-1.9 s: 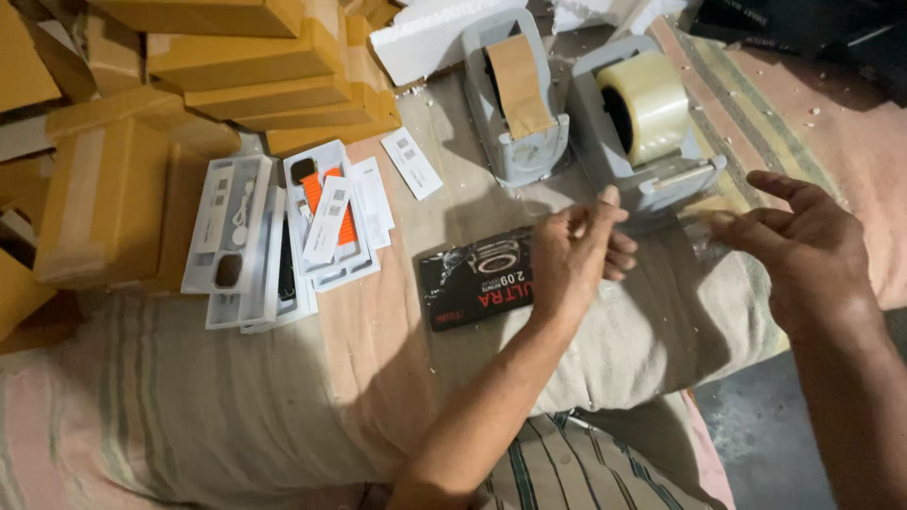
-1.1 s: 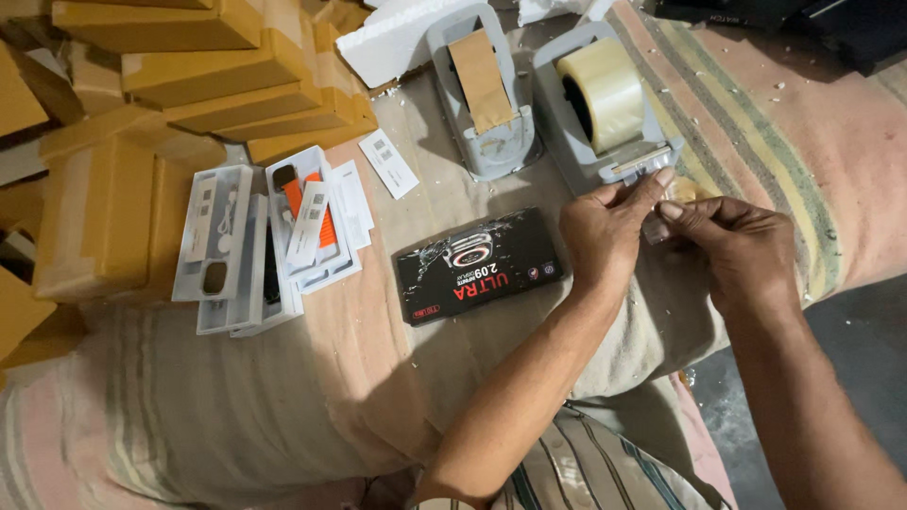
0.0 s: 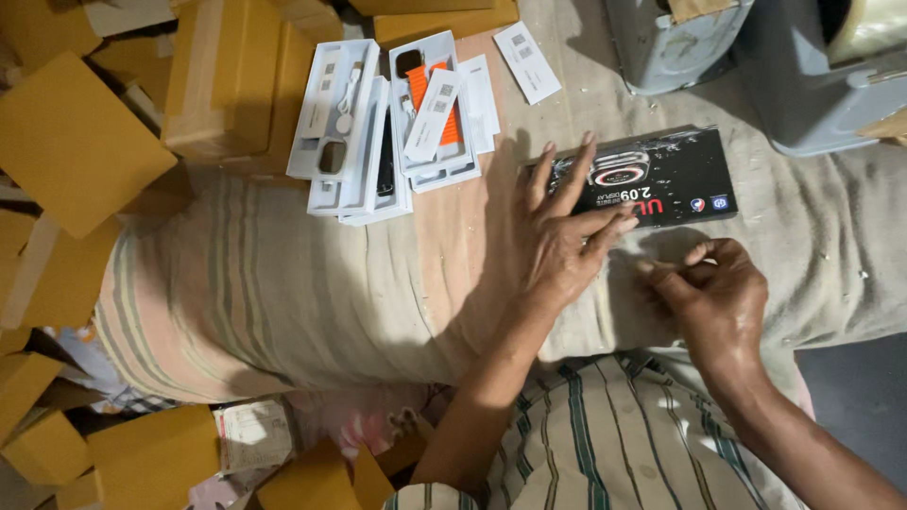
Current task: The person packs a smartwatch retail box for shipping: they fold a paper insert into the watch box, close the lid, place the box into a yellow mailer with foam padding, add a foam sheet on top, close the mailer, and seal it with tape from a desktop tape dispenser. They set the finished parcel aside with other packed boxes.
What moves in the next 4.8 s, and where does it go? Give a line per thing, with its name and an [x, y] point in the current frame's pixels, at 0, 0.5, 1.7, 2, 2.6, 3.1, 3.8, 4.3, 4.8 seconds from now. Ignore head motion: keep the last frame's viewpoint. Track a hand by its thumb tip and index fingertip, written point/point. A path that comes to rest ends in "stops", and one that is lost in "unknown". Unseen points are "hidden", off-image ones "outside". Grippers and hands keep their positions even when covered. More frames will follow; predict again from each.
black smartwatch retail box: [635, 181] [634, 180] [666, 189] [665, 182] [649, 176] [641, 168] [650, 170] [639, 175] [667, 181]
strip of clear tape: [633, 244] [643, 244] [661, 203] [659, 193] hidden hidden hidden hidden hidden
left hand: [632, 223]/[630, 205] [636, 220]/[639, 191] [590, 221]/[613, 192] [612, 230]/[609, 200] [630, 189]/[604, 161] [675, 158]/[619, 145] [673, 175]/[633, 147] [644, 167]/[609, 152] [695, 191]/[662, 156]
right hand: [650, 267]/[687, 262] [657, 267]/[696, 270] [675, 230]/[721, 216] [668, 208]/[717, 198] [711, 177]/[767, 166] [701, 172]/[746, 144] [698, 178]/[740, 155] [685, 184]/[731, 170] [695, 193]/[728, 179]

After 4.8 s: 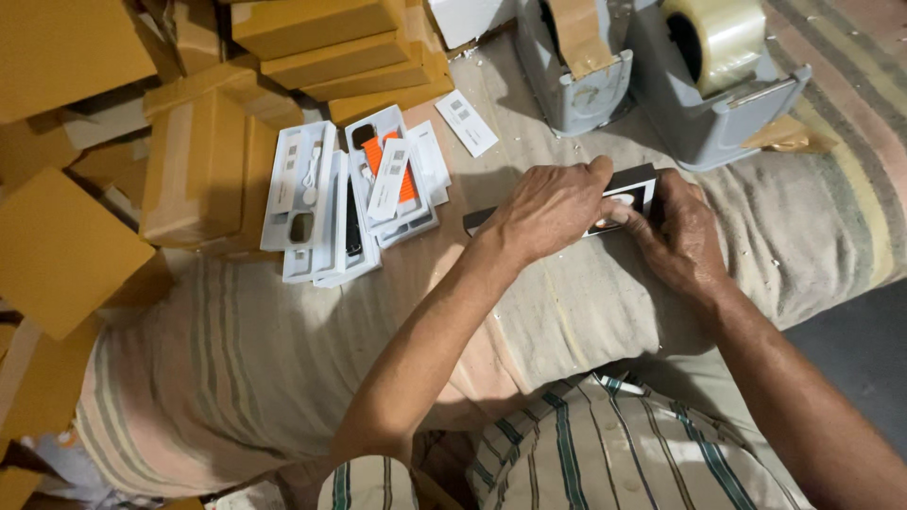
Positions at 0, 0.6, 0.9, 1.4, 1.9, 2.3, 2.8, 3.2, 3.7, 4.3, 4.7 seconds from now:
black smartwatch retail box: [595, 205] [559, 223] [581, 220] [563, 229] [595, 217] [598, 220] [611, 205] [563, 227] stops
left hand: [617, 211]/[585, 186] [545, 260]/[522, 235] [622, 253]/[573, 216] [570, 258]/[530, 235] [592, 244]/[571, 221] [538, 214]/[531, 175] [566, 254]/[563, 242] [595, 326]/[594, 323] [630, 238]/[633, 254] [710, 17]/[697, 77] [703, 59]/[697, 90]
right hand: [620, 212]/[644, 197] [613, 228]/[630, 208] [620, 231]/[634, 209] [607, 240]/[622, 220] [604, 270]/[604, 230] [610, 254]/[611, 236] [629, 231]/[643, 211] [606, 266]/[598, 216] [855, 84]/[846, 83] [756, 72]/[785, 28] [810, 105]/[857, 52]

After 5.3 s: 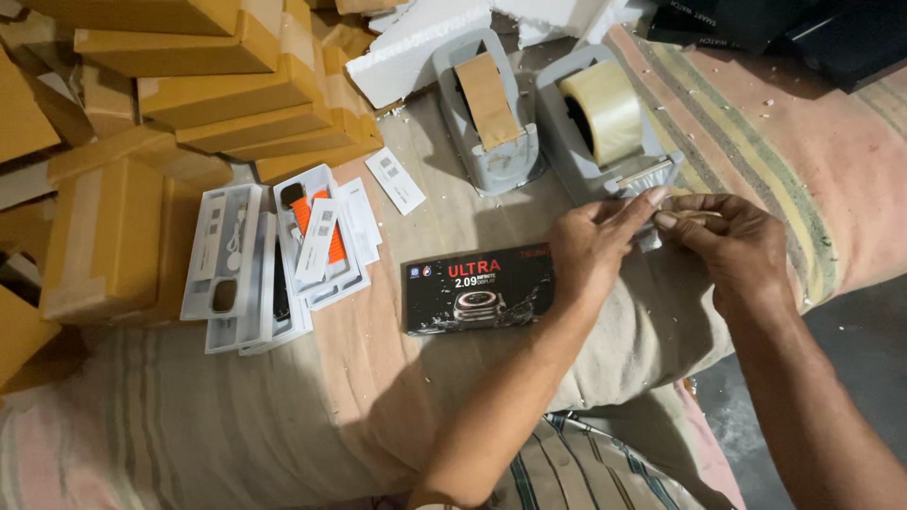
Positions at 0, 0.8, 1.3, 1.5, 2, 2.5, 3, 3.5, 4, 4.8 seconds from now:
black smartwatch retail box: [479, 289] [479, 289] [492, 287] [495, 284] [502, 283] [508, 281] [506, 286] [532, 302] [527, 288] [508, 261]
strip of clear tape: [652, 220] [651, 226] [510, 344] [494, 342] [497, 336] [503, 337] [497, 341] [511, 354] [513, 310] hidden
left hand: [650, 196]/[645, 212] [655, 214]/[644, 218] [503, 336]/[503, 317] [485, 333]/[488, 313] [494, 324]/[492, 294] [528, 317]/[472, 241] [470, 364]/[457, 273] [461, 366]/[480, 293] [471, 344]/[475, 310] [507, 266]/[463, 274]
right hand: [671, 219]/[681, 207] [660, 238]/[674, 226] [531, 358]/[549, 348] [513, 356]/[535, 355] [512, 352]/[530, 359] [511, 351]/[530, 359] [509, 356]/[529, 357] [523, 363]/[539, 352] [523, 314]/[547, 305] [518, 300]/[536, 301]

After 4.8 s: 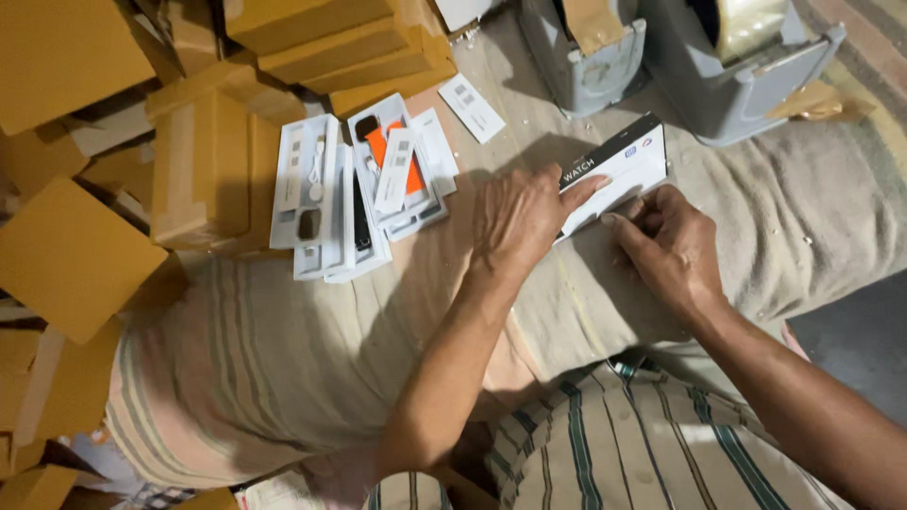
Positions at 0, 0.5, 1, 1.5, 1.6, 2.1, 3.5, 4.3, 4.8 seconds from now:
black smartwatch retail box: [595, 184] [593, 187] [586, 189] [588, 187] [592, 183] [602, 172] [597, 179] [581, 167] [541, 185]
left hand: [604, 180]/[549, 196] [574, 202]/[546, 200] [552, 210]/[535, 212] [566, 206]/[542, 196] [579, 211]/[541, 203] [615, 177]/[580, 142] [575, 190]/[551, 184] [534, 173]/[529, 192] [492, 191]/[517, 188]
right hand: [612, 220]/[632, 222] [618, 223]/[632, 226] [622, 227]/[638, 229] [626, 231]/[639, 228] [625, 232]/[639, 228] [625, 236]/[640, 233] [658, 148]/[662, 147] [594, 353]/[555, 310] [572, 404]/[538, 353]

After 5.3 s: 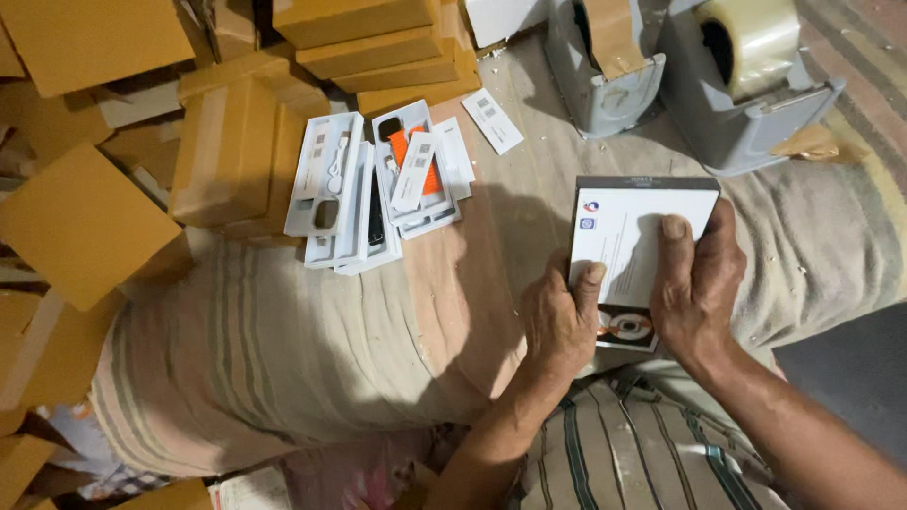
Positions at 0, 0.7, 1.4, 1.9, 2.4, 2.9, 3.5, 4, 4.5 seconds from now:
black smartwatch retail box: [635, 259] [591, 234] [600, 240] [570, 210] [534, 225] [530, 210] [548, 202] [538, 202] [559, 200]
left hand: [592, 259]/[582, 256] [399, 235]/[440, 183] [646, 314]/[584, 213] [580, 281]/[528, 203] [574, 287]/[526, 195] [559, 288]/[517, 199] [526, 259]/[499, 193] [552, 247]/[516, 196] [598, 202]/[545, 178]
right hand: [666, 225]/[669, 213] [574, 329]/[592, 249] [599, 233]/[592, 187] [546, 231]/[546, 202] [572, 273]/[566, 192] [559, 283]/[555, 189] [506, 289]/[499, 216] [574, 279]/[568, 173] [566, 260]/[541, 186]

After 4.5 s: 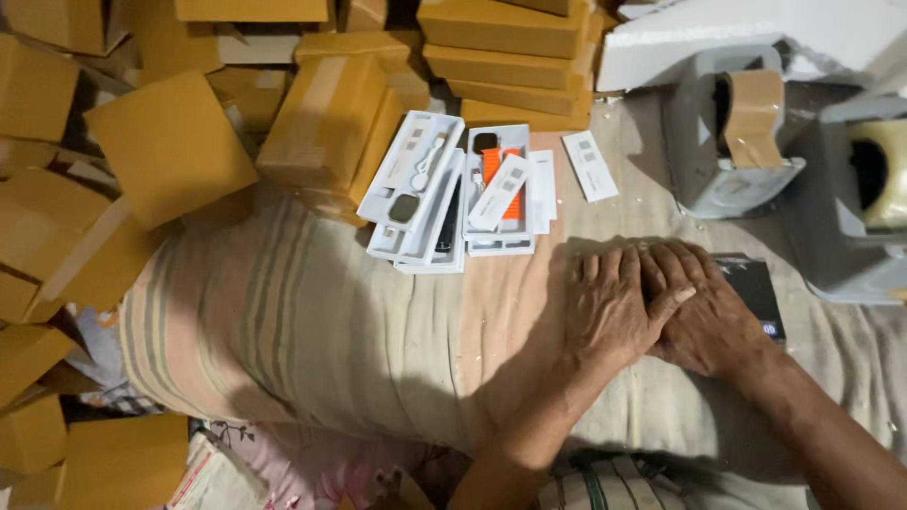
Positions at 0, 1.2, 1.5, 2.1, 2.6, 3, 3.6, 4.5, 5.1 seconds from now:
black smartwatch retail box: [694, 297] [841, 346] [885, 342] outside stops
yellow cardboard mailer box: hidden hidden hidden [209, 211] [568, 214] [696, 263] [683, 294] [682, 296] [688, 307]
left hand: [692, 291]/[637, 246] [474, 285]/[478, 267] [229, 251]/[203, 249] [106, 168]/[125, 182] [432, 318]/[463, 291] [636, 337]/[636, 317] [617, 301]/[590, 262] [631, 335]/[606, 254] [603, 311]/[606, 245]
right hand: [631, 333]/[629, 252] [809, 407]/[785, 301] [696, 385]/[656, 339] [646, 358]/[630, 330] [719, 359]/[709, 309] [870, 337]/[874, 285] [767, 326]/[812, 307] [686, 355]/[749, 256] [760, 435]/[805, 261]

